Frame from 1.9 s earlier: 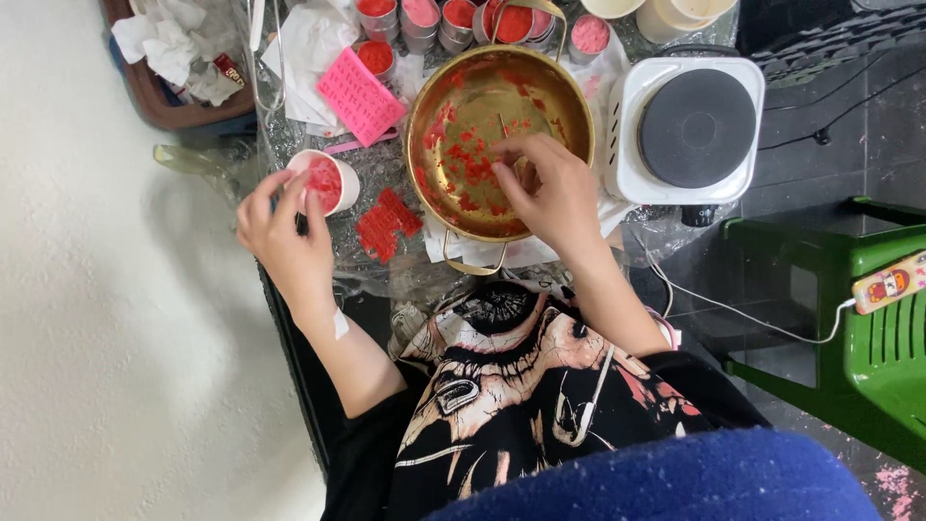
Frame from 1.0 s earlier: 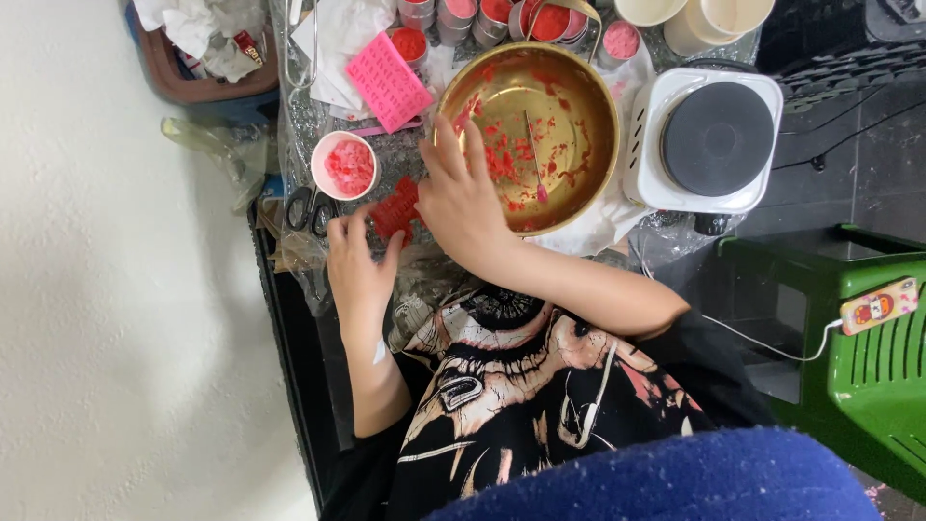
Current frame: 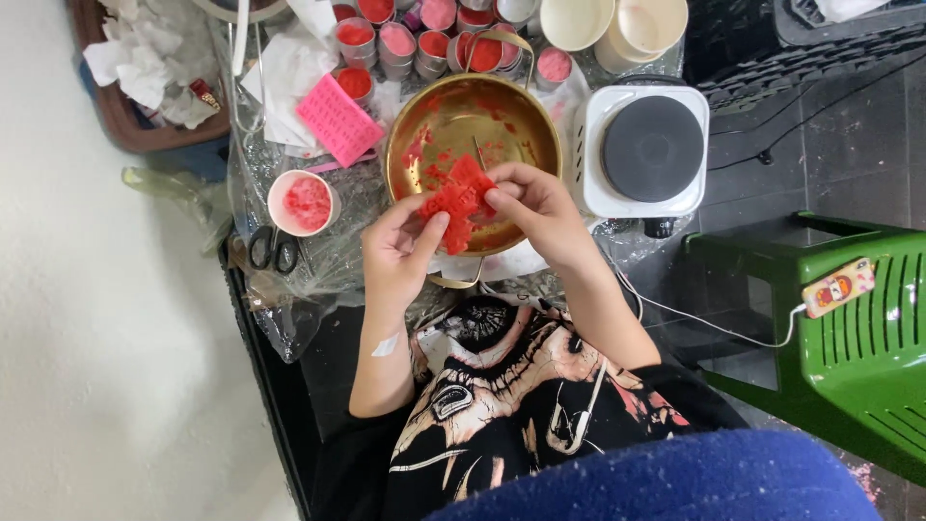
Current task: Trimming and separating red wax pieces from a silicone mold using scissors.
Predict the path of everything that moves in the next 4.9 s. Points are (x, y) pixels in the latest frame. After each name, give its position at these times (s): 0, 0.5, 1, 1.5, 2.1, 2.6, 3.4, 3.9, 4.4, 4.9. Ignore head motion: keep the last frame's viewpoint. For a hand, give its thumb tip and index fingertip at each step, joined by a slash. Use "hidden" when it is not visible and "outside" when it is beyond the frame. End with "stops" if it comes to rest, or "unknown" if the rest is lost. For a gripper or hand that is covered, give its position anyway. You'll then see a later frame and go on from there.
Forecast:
red wax sheet: (459, 201) (458, 204) (457, 206) (456, 206) (453, 213) (451, 213) (456, 224) (449, 224) (308, 234) (250, 251)
left hand: (442, 221)/(438, 196) (435, 222)/(436, 201) (439, 227)/(435, 203) (437, 225)/(428, 200) (459, 226)/(434, 218) (460, 227)/(426, 189) (472, 225)/(453, 203) (464, 219)/(445, 199) (283, 234)/(259, 221) (215, 259)/(190, 244)
right hand: (493, 195)/(481, 183) (493, 202)/(489, 192) (499, 199)/(487, 193) (484, 233)/(480, 191) (478, 249)/(471, 186) (479, 241)/(479, 178) (482, 236)/(481, 178) (483, 239)/(485, 179) (381, 205)/(381, 188) (317, 194)/(317, 169)

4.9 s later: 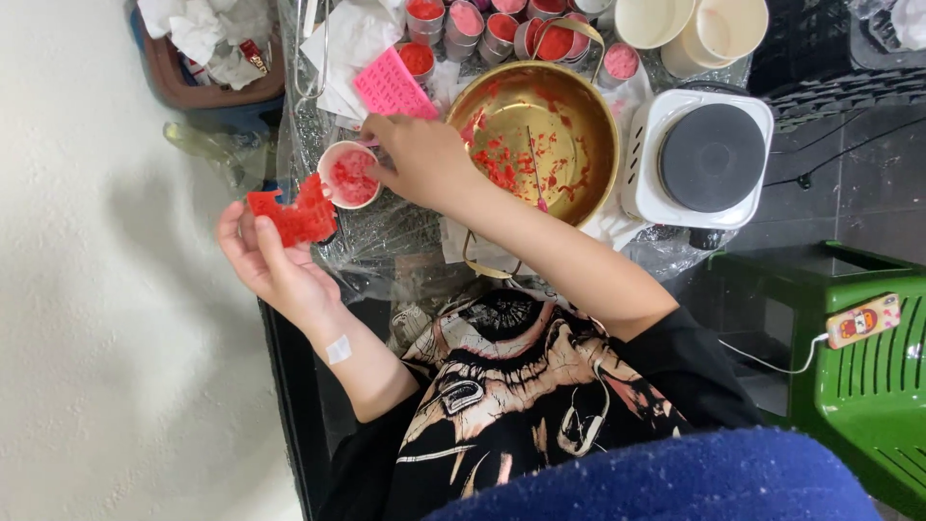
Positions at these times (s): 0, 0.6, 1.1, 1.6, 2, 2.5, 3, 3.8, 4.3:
red wax sheet: (297, 217) (406, 199) (458, 203) (471, 211) (476, 215) (474, 211) (472, 205) (472, 209) (452, 207)
white paper cup of red wax bits: (350, 174) (389, 196) stops
left hand: (260, 221)/(237, 204) (384, 198)/(350, 169) (466, 211)/(411, 159) (487, 218)/(449, 163) (501, 224)/(480, 190) (464, 212)/(467, 197) (475, 217)/(465, 192) (482, 220)/(460, 180) (455, 212)/(437, 178)
right hand: (365, 168)/(368, 142) (447, 172)/(427, 160) (507, 198)/(501, 191) (513, 205)/(511, 195) (503, 204)/(502, 197) (510, 198)/(509, 195) (496, 220)/(506, 176) (493, 212)/(496, 176) (515, 194)/(519, 165)

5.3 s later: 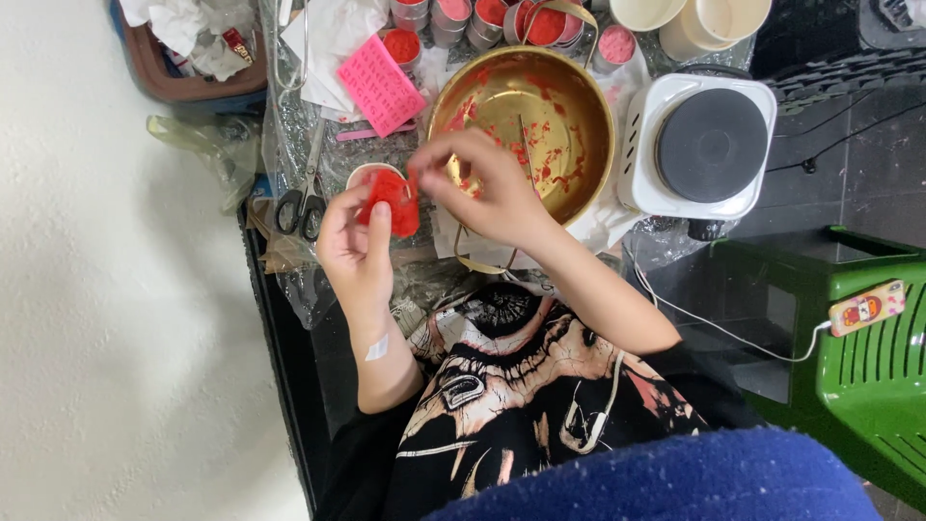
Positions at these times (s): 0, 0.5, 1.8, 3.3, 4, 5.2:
red wax sheet: (391, 203) (425, 212) (444, 207) (432, 196) (457, 208) (465, 210)
left hand: (383, 205)/(375, 191) (418, 208)/(414, 194) (442, 219)/(434, 192) (439, 205)/(400, 169) (475, 209)/(471, 195) (481, 216)/(469, 200)
right hand: (429, 173)/(424, 157) (444, 214)/(447, 199) (467, 201)/(475, 189) (485, 198)/(476, 189) (487, 210)/(484, 201) (526, 177)/(531, 163)

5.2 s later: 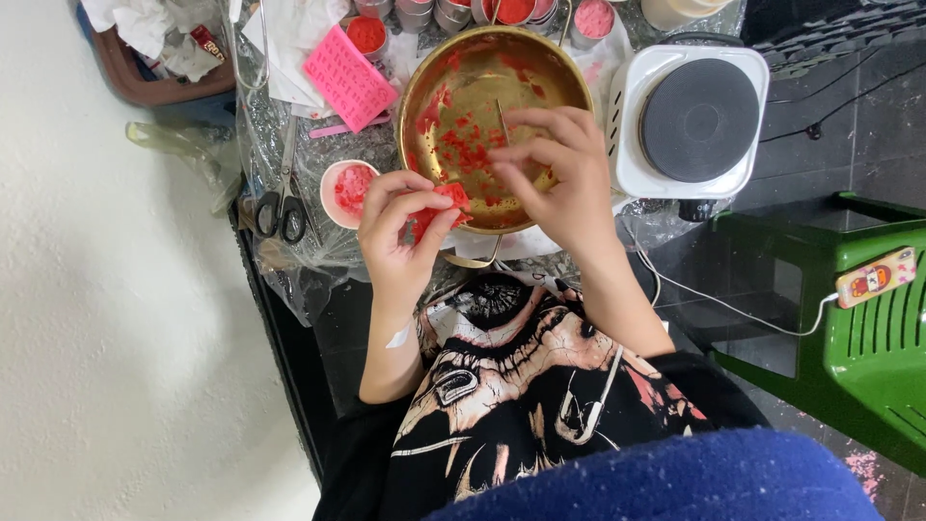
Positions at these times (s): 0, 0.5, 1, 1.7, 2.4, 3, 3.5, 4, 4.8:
red wax sheet: (440, 207) (444, 212) (454, 215) (483, 182) (482, 172) (470, 176) (458, 178) (455, 177) (447, 177)
left hand: (457, 212)/(442, 197) (460, 212)/(452, 198) (466, 213)/(461, 205) (348, 185)/(337, 181) (456, 205)/(453, 181) (471, 211)/(455, 175) (473, 205)/(453, 176) (476, 205)/(447, 172) (467, 200)/(434, 170)
right hand: (503, 168)/(505, 153) (476, 216)/(474, 197) (479, 203)/(483, 200) (517, 177)/(518, 149) (522, 149)/(527, 133) (496, 196)/(507, 129) (491, 216)/(496, 193) (489, 209)/(490, 195) (488, 201)/(486, 190)

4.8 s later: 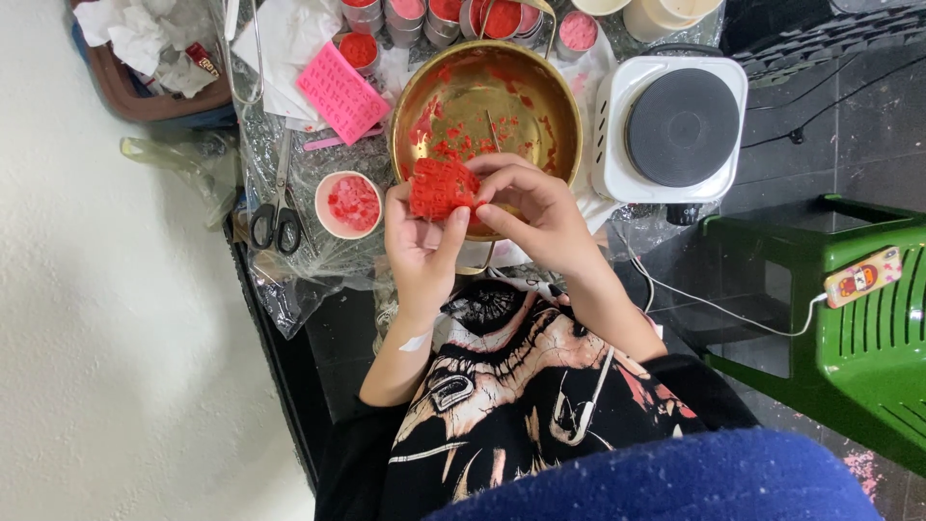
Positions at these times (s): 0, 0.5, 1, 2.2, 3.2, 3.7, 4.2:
red wax sheet: (443, 190) (444, 192) (434, 194) (451, 196) (442, 193) (479, 184) (504, 166)
left hand: (462, 212)/(430, 183) (476, 227)/(422, 179) (468, 225)/(412, 171) (474, 232)/(470, 222) (480, 229)/(473, 215) (448, 226)/(438, 216) (373, 202)/(364, 186)
right hand: (483, 213)/(481, 203) (488, 210)/(486, 209) (495, 206)/(490, 204) (489, 240)/(489, 225) (504, 204)/(498, 199) (506, 165)/(498, 135) (537, 150)/(536, 125)

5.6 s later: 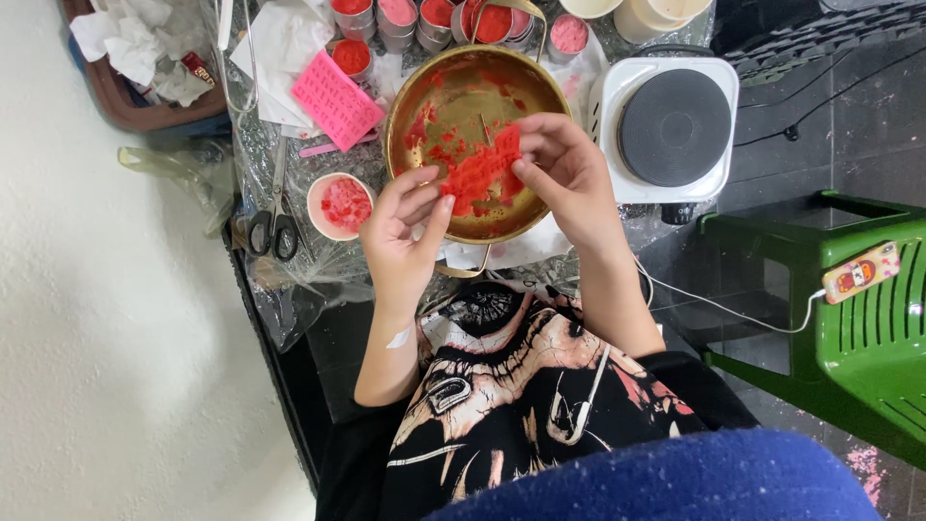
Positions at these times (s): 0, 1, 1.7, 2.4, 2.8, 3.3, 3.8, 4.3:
red wax sheet: (482, 169) (488, 197) (486, 193) (464, 162) stops
left hand: (449, 202)/(433, 172) (465, 211)/(457, 186) (455, 201)/(443, 177) (444, 199)/(441, 184) (450, 202)/(446, 192) (455, 199)/(440, 176) (451, 199)/(439, 180) (444, 200)/(433, 180)
right hand: (518, 164)/(520, 127) (486, 205)/(485, 189) (478, 202)/(479, 191) (468, 196)/(465, 173) (467, 201)/(468, 188) (469, 194)/(472, 186) (487, 165)/(496, 154) (478, 192)/(470, 173)

